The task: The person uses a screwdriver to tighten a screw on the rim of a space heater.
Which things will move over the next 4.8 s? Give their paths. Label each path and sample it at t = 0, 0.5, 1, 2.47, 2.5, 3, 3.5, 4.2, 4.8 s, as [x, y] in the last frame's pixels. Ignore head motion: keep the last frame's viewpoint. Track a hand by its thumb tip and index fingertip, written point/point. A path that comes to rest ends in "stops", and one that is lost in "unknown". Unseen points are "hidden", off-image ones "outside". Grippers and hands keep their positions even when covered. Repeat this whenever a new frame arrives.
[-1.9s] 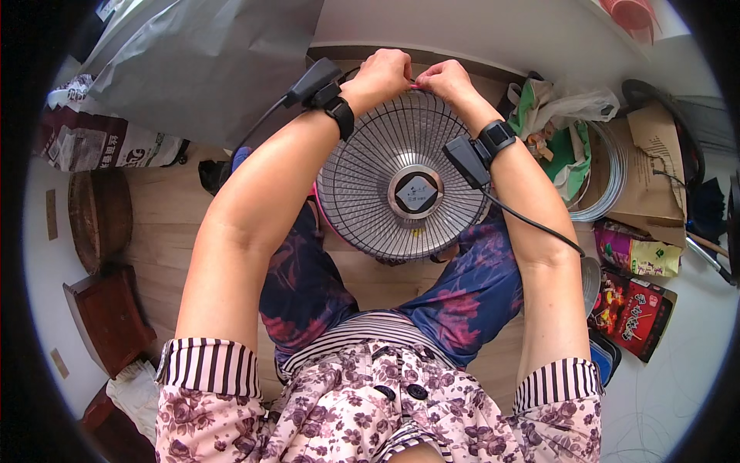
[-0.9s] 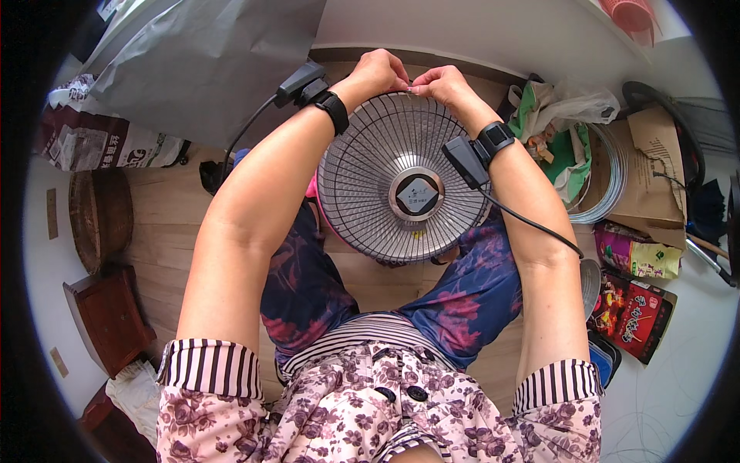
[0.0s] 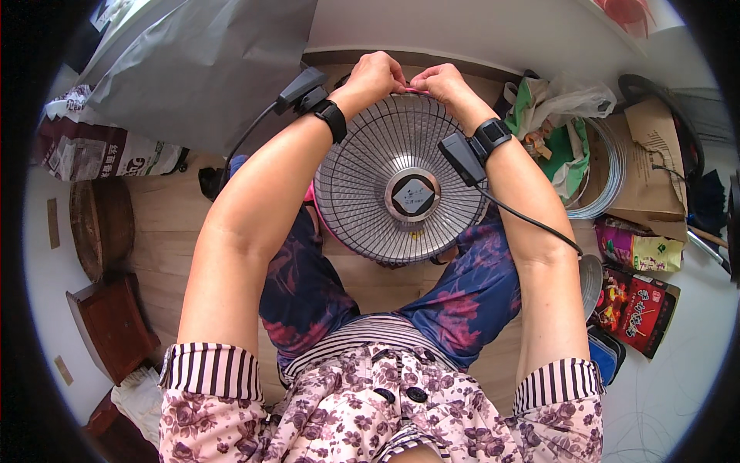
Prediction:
small metal screw: [407, 87] [403, 86] [402, 86] [409, 70] [408, 71] [407, 69] [405, 69] [445, 98] [506, 86]
left hand: [402, 87]/[400, 81] [400, 88]/[395, 80] [401, 87]/[392, 80] [404, 66]/[400, 67] [405, 69]/[402, 69] [405, 70]/[401, 61] [408, 70]/[406, 60] [375, 96]/[367, 88] [365, 90]/[362, 89]
right hand: [410, 83]/[413, 82] [407, 86]/[407, 81] [405, 87]/[407, 82] [411, 70]/[411, 65] [411, 69]/[411, 65] [407, 67]/[406, 63] [408, 70]/[405, 63] [448, 96]/[445, 88] [510, 84]/[510, 78]

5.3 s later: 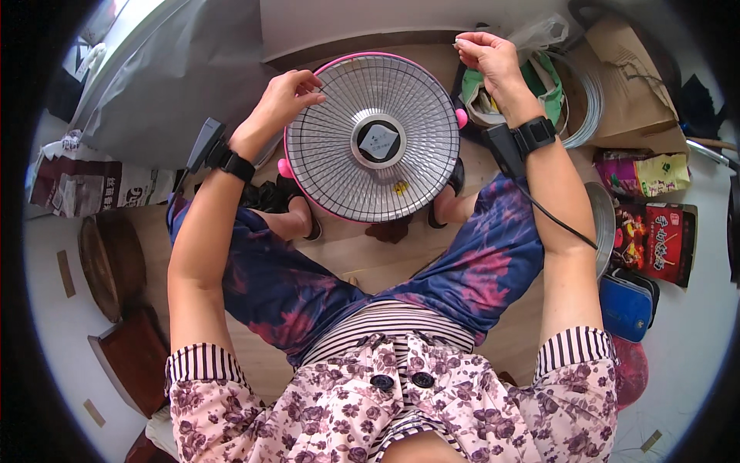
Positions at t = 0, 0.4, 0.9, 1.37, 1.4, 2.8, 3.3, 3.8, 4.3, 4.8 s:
small metal screw: [456, 44] [447, 58] [431, 76] [438, 87] [439, 88] [432, 94] [428, 97] [435, 77] [390, 92] [378, 80]
left hand: [322, 95]/[318, 82] [328, 113]/[324, 83] [323, 111]/[324, 81] [321, 113]/[325, 84] [321, 113]/[325, 83] [323, 112]/[326, 83] [323, 113]/[326, 83] [311, 104]/[313, 81] [302, 43]/[305, 33] [250, 11]/[304, 6]
right hand: [458, 37]/[456, 34] [450, 50]/[449, 48] [432, 75]/[430, 73] [438, 85]/[437, 82] [438, 86]/[437, 84] [432, 92]/[432, 91] [429, 94]/[427, 92] [436, 76]/[435, 74] [398, 87]/[396, 83] [382, 78]/[381, 76]

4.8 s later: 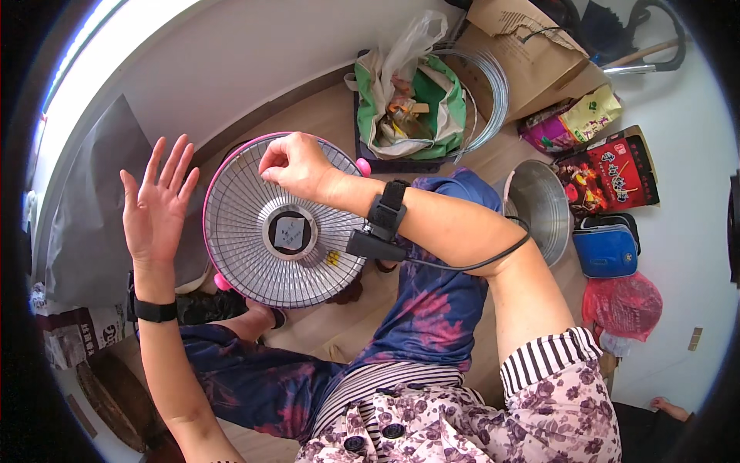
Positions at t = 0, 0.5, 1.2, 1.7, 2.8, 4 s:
left hand: [124, 163]/[169, 134] [148, 161]/[183, 141] [119, 161]/[172, 124] [152, 197]/[158, 130] [120, 161]/[157, 129] [143, 158]/[167, 141]

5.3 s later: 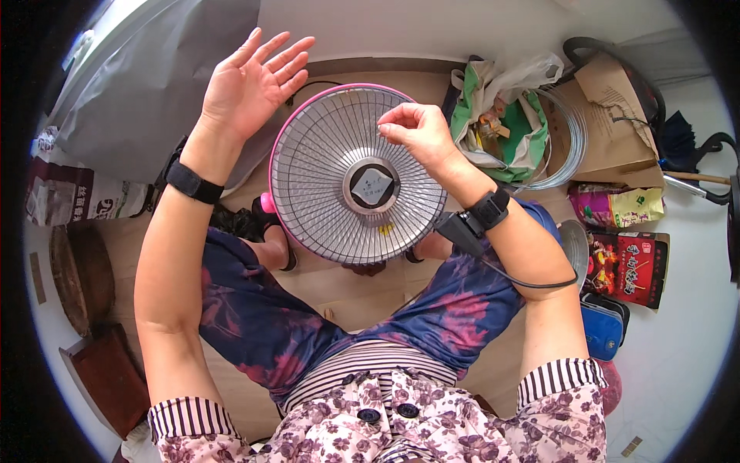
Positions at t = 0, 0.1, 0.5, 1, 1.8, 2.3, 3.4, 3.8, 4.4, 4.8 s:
small metal screw: [379, 127] [378, 129] [377, 130] [378, 133] [372, 136] [370, 140] [364, 141] [361, 145] [358, 149] [361, 138]
left hand: [254, 29]/[295, 29] [254, 33]/[289, 34] [263, 40]/[283, 40] [257, 32]/[283, 35] [289, 63]/[295, 69] [282, 59]/[291, 62] [332, 93]/[328, 104] [325, 89]/[322, 99] [326, 99]/[323, 110] [345, 112]/[346, 125]
right hand: [381, 126]/[380, 123] [380, 126]/[379, 123] [379, 128]/[378, 125] [381, 129]/[380, 126] [375, 134]/[373, 130] [372, 140]/[371, 135] [368, 139]/[366, 135] [364, 144]/[363, 140] [363, 149]/[361, 146] [367, 135]/[366, 128]

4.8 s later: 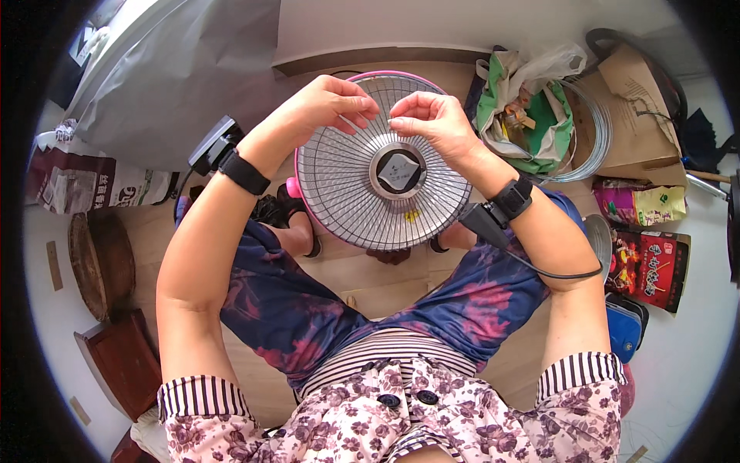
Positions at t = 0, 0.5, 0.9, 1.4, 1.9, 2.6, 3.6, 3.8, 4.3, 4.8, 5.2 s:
left hand: [372, 95]/[373, 108] [379, 118]/[383, 114] [383, 120]/[379, 120] [383, 116]/[378, 120] [385, 115]/[380, 118] [387, 117]/[379, 119] [385, 115]/[377, 120] [387, 114]/[381, 119] stops

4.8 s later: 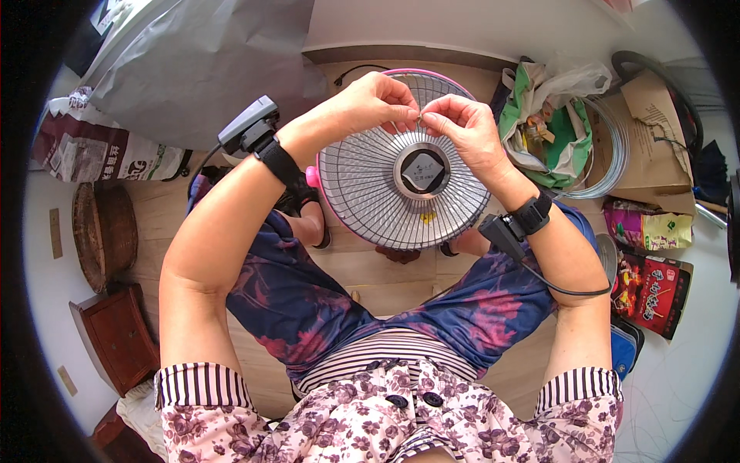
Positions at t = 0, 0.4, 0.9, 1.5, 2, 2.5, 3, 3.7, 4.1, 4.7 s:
small metal screw: [420, 117] [418, 118] [419, 117] [421, 113] [419, 114] [414, 114] [403, 117] stops
right hand: [426, 114]/[423, 113] [425, 112]/[423, 113] [424, 112]/[425, 114] [426, 114]/[425, 104] [417, 120]/[419, 109] [410, 125]/[418, 106] [405, 119]/[410, 111] stops

